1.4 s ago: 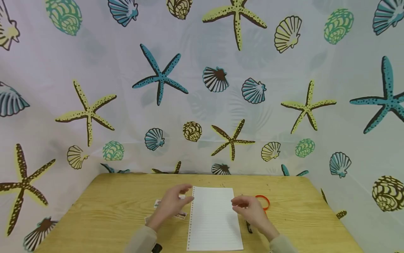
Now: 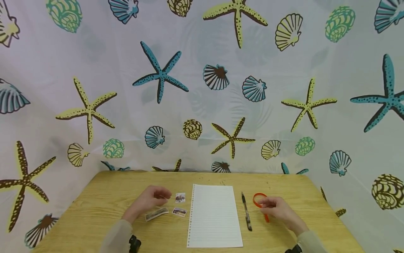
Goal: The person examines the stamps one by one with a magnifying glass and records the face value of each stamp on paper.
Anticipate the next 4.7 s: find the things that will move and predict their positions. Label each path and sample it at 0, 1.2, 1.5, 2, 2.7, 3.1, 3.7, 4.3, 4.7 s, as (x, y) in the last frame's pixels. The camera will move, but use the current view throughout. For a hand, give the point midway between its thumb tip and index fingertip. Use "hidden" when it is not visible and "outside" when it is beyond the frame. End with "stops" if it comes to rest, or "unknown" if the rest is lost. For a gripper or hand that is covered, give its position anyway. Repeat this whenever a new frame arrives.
orange magnifying glass: (261, 204) (261, 204) (263, 205) (263, 205) (260, 205) (261, 206) (263, 205) (255, 198) (244, 199)
left hand: (163, 190) (169, 198) stops
right hand: (243, 198) (246, 204) (245, 205) (247, 205) (247, 203) (247, 203) (247, 205) (239, 199) (231, 199)

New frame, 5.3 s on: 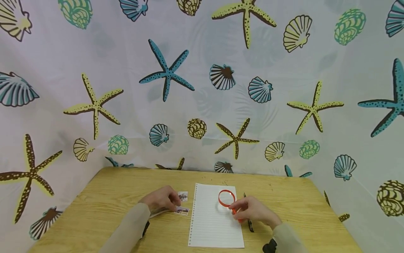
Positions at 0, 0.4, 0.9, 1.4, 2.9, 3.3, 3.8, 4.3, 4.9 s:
orange magnifying glass: (230, 203) (225, 204) (215, 205) (210, 207) (198, 209) (192, 211) (187, 213) stops
right hand: (218, 204) (214, 205) (206, 206) (202, 207) (192, 210) (188, 211) (185, 213) stops

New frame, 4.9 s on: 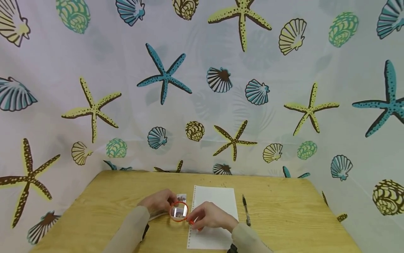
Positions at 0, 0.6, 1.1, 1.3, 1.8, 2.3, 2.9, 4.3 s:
orange magnifying glass: (183, 214) (184, 214) (188, 214) (190, 213) (200, 211) (209, 209) (223, 205) (251, 201)
left hand: (167, 202) (167, 202) (168, 201) (169, 201) (169, 201) (170, 200) (170, 197) (186, 203)
right hand: (181, 215) (182, 215) (185, 214) (187, 215) (193, 214) (200, 212) (211, 207) (234, 200)

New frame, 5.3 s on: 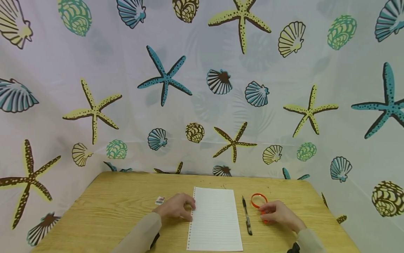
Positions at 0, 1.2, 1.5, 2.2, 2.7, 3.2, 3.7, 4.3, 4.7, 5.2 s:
right hand: (243, 204) (248, 204) (248, 205) (248, 205) (243, 204) (235, 202) (230, 203) (229, 205) stops

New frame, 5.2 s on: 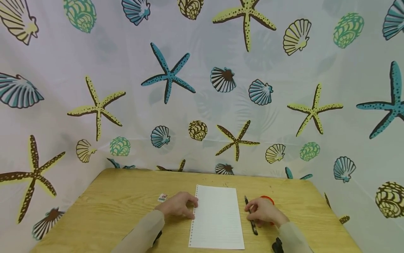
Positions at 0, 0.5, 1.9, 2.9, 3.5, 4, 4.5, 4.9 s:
black pen: (251, 215) (252, 214) (245, 208) (233, 204) (238, 195) (231, 194) (226, 196) (220, 199)
right hand: (231, 205) (233, 204) (226, 194) (219, 194) (217, 185) (207, 185) (200, 190) (195, 195)

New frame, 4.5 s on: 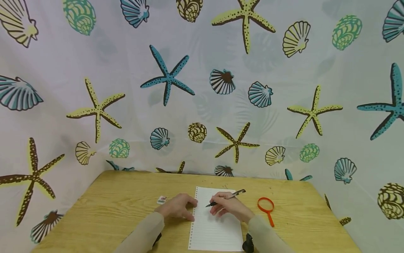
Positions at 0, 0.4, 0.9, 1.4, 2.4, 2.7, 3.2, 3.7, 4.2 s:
black pen: (225, 198) (219, 202) stops
right hand: (200, 192) (195, 197) stops

